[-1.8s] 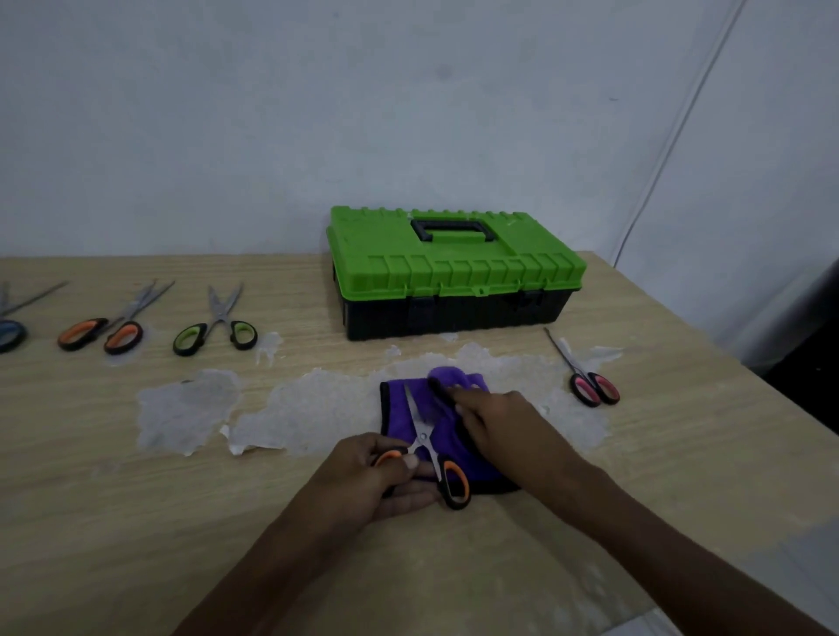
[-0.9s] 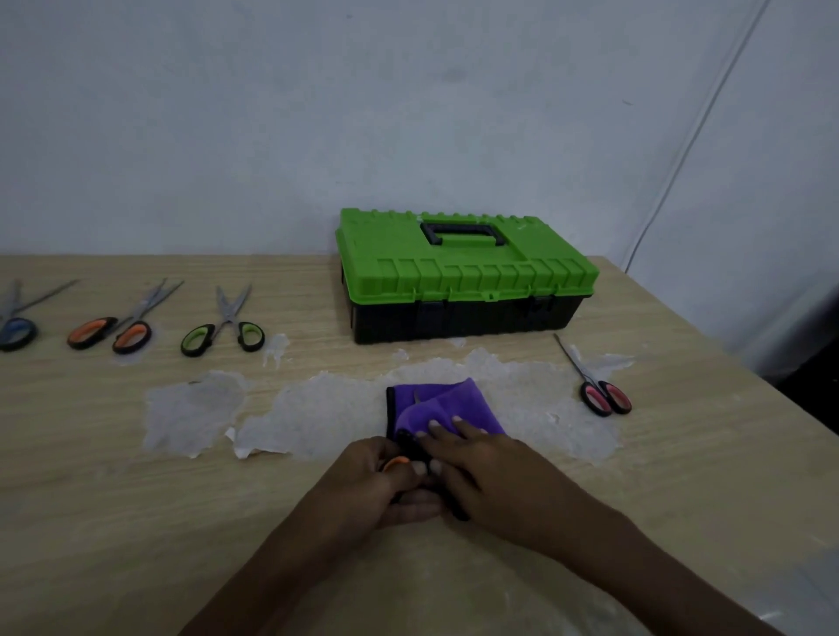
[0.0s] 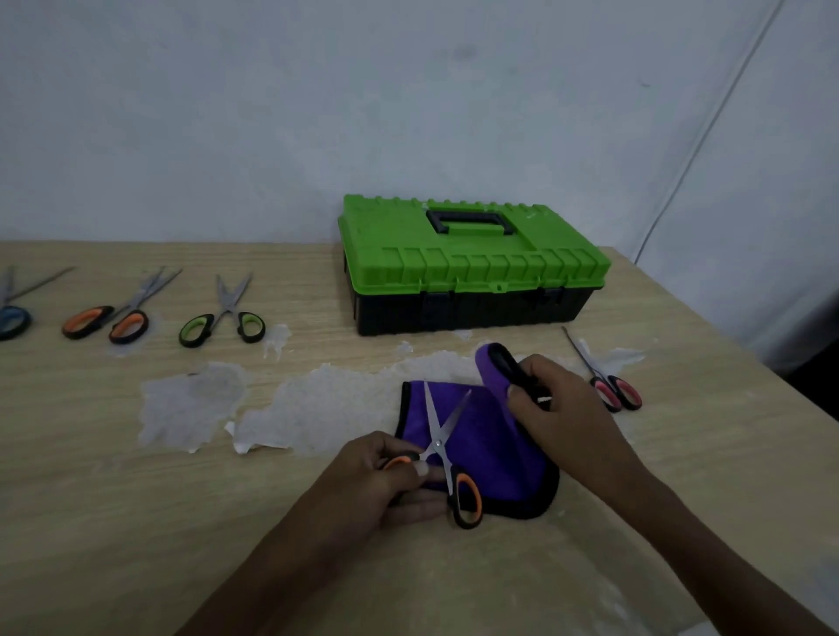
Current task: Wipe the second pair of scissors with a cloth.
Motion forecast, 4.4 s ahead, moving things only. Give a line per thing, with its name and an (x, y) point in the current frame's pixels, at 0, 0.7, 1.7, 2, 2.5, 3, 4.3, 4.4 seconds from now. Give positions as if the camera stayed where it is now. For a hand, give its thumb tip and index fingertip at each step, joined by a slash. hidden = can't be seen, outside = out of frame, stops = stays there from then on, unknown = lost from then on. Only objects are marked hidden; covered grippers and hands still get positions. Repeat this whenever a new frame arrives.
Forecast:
orange and black scissors: (438, 452) (440, 453) (437, 458) (425, 439) (424, 418) (440, 425) (446, 455) (456, 466)
purple cloth with black trim: (482, 439) (462, 432) (470, 445) (474, 445) (490, 449) (490, 449) (503, 439) (504, 437)
left hand: (428, 468)/(429, 457) (432, 480)/(433, 458) (422, 492)/(431, 459) (414, 471)/(420, 440) (395, 401)/(434, 413) (437, 445)/(436, 420) (446, 471)/(448, 456) (450, 479)/(459, 465)
right hand: (509, 388)/(510, 394) (459, 457)/(439, 436) (484, 415)/(460, 385) (499, 413)/(484, 390) (403, 451)/(407, 412) (458, 447)/(442, 428) (567, 392)/(550, 386) (573, 392)/(551, 380)

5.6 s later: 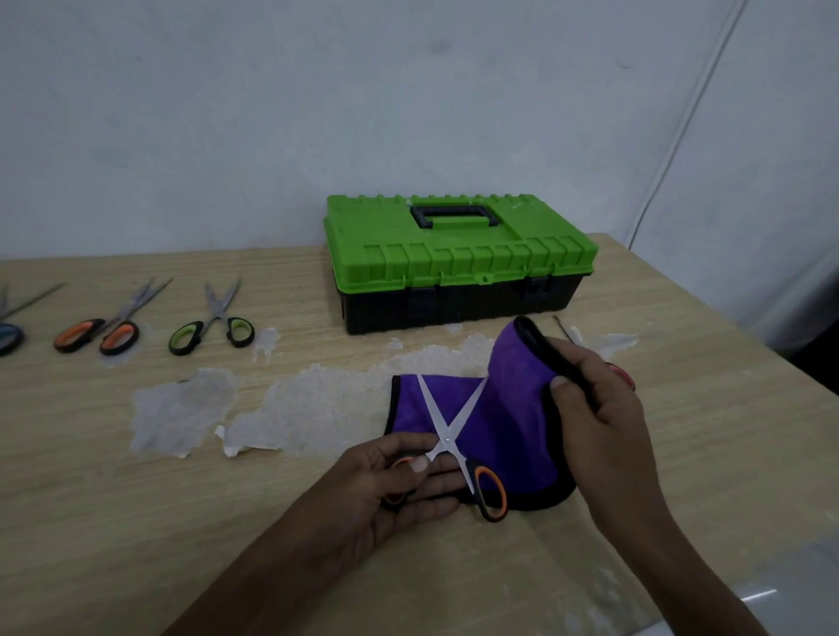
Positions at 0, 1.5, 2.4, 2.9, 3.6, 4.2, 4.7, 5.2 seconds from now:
orange and black scissors: (446, 447) (434, 460) (441, 455) (440, 454) (442, 455) (432, 448) (428, 447) (442, 457)
purple cloth with black trim: (490, 428) (452, 426) (460, 424) (455, 426) stops
right hand: (558, 373)/(540, 337) (444, 460)/(424, 418) (480, 398)/(470, 385) (447, 440)/(431, 417) (495, 476)/(470, 455) (465, 486)/(448, 455) (462, 501)/(431, 464) (477, 465)/(452, 423)

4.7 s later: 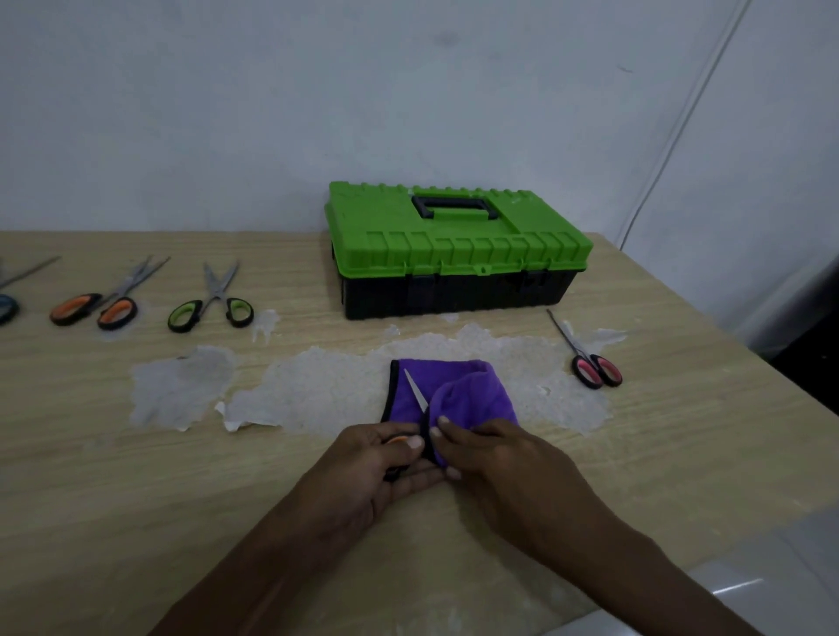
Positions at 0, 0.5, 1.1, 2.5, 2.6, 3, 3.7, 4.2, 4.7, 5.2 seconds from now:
orange and black scissors: (425, 426) (439, 436) (433, 433) (394, 367) (393, 367) (397, 378) (414, 419) (413, 419) (411, 421) (407, 411)
left hand: (421, 444)/(437, 434) (424, 447)/(438, 437) (424, 442)/(442, 434) (374, 382)/(395, 367) (373, 382)/(393, 366) (378, 390)/(393, 374) (403, 425)/(416, 420) (399, 424)/(413, 418) (396, 424)/(412, 420) (388, 413)/(405, 404)
right hand: (456, 478)/(427, 443) (471, 446)/(448, 405) (412, 387)/(398, 357) (432, 381)/(410, 373) (442, 375)/(416, 374) (455, 426)/(444, 404) (436, 413)/(423, 404) (436, 400)/(424, 380) (432, 408)/(417, 387) (455, 382)/(445, 356)

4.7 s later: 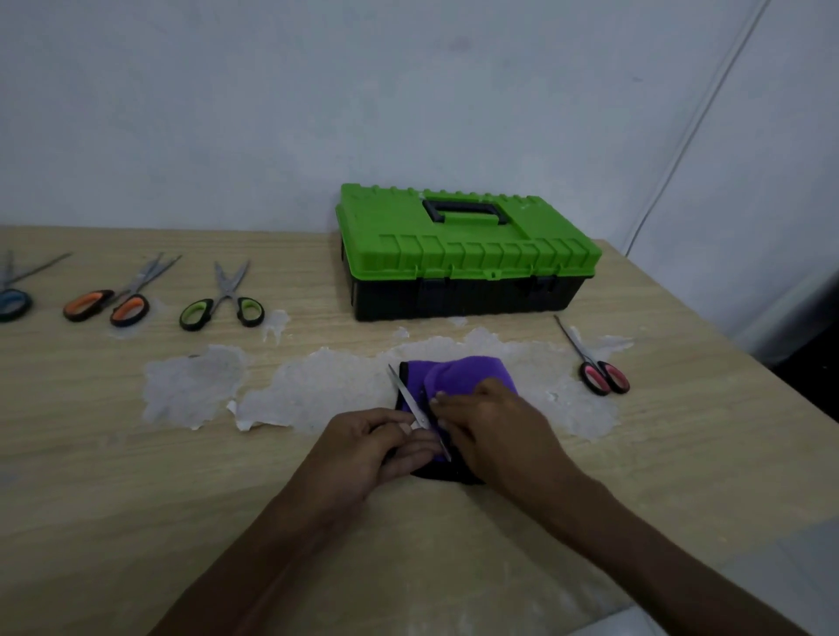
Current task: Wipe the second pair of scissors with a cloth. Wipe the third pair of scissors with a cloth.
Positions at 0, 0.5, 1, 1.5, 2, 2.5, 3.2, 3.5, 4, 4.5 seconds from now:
orange and black scissors: (423, 424) (421, 414) (444, 375) (490, 375) (485, 363) (523, 356) (558, 351) stops
left hand: (407, 427)/(423, 423) (400, 415)/(417, 407) (420, 386)/(442, 370) (435, 360)/(461, 352) (466, 352)/(475, 342) (476, 363)/(488, 345) (494, 426)/(477, 374) (492, 423)/(477, 374) (411, 379)/(427, 364) (159, 349)/(184, 325)
right hand: (442, 411)/(428, 390) (465, 385)/(455, 359) (439, 400)/(427, 362) (486, 399)/(449, 357) (479, 393)/(490, 360) (493, 389)/(519, 353) (544, 371)/(561, 355) (550, 371)/(566, 356) (443, 359)/(438, 339) (239, 337)/(241, 308)

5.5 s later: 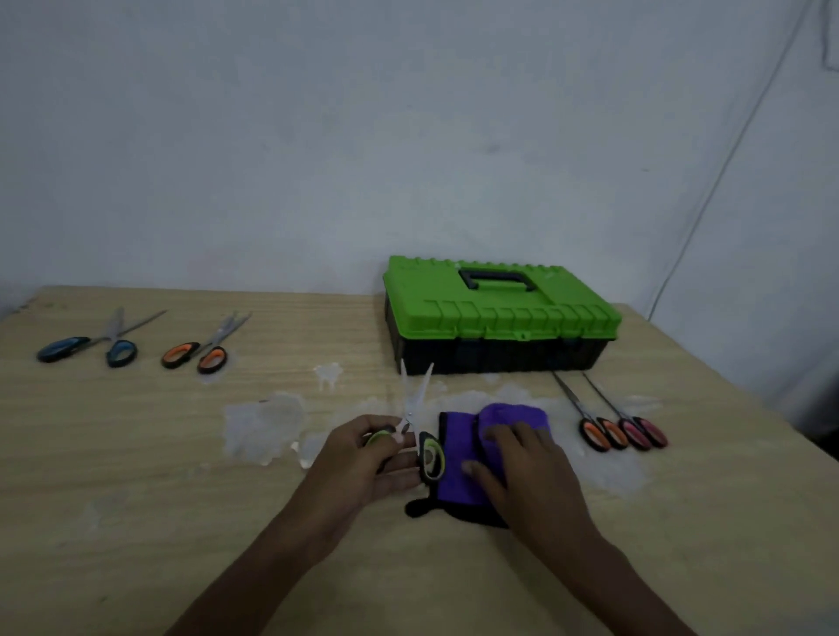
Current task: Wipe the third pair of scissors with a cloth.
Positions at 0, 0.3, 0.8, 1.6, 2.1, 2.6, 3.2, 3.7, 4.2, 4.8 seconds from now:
green and black scissors: (409, 425) (469, 471) (477, 471) (470, 488) (480, 487) (473, 483) (476, 485) (476, 490) (471, 492) (471, 479)
purple cloth with black trim: (488, 462) (514, 461) (521, 464) (494, 447) (492, 444) (495, 447) (493, 446) (491, 446) (492, 448) (500, 453)
left hand: (403, 438)/(409, 426) (470, 479)/(471, 475) (486, 480)/(495, 484) (478, 479)/(493, 490) (478, 481)/(493, 485) (471, 480)/(482, 480) (472, 479)/(488, 483) (473, 484)/(486, 490) (469, 481)/(484, 487) (467, 480)/(478, 482)
right hand: (469, 461)/(479, 439) (566, 422)/(565, 423) (558, 426)/(538, 418) (479, 478)/(463, 439) (488, 464)/(470, 429) (505, 442)/(493, 414) (490, 447)/(463, 424) (473, 453)/(455, 423) (486, 484)/(462, 445) (506, 433)/(498, 419)

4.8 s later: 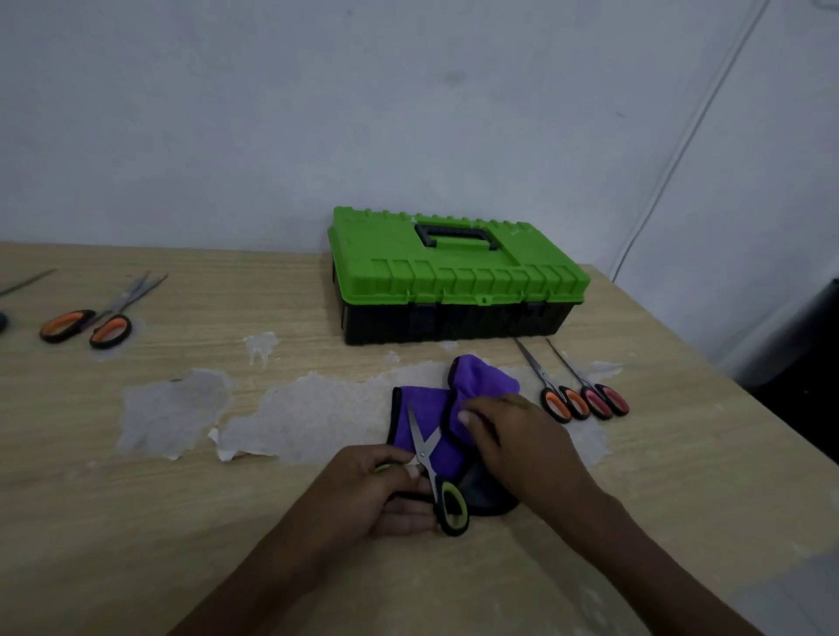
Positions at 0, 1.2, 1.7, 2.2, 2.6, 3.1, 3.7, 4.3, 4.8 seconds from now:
green and black scissors: (423, 463) (427, 460) (424, 476) (433, 474) (427, 474) (425, 476) (428, 473) (417, 449) (448, 466)
left hand: (418, 468)/(431, 468) (423, 466)/(440, 466) (423, 465)/(431, 470) (417, 471)/(431, 474) (417, 473)/(428, 475) (413, 472)/(426, 477) (415, 471)/(428, 472) (396, 413)/(427, 439) (445, 444)/(461, 464)
right hand: (464, 412)/(456, 395) (475, 412)/(456, 388) (438, 465)/(410, 434) (441, 454)/(409, 428) (451, 396)/(429, 375) (460, 465)/(424, 425) (475, 460)/(447, 398) (444, 470)/(415, 435) (464, 458)/(453, 423)

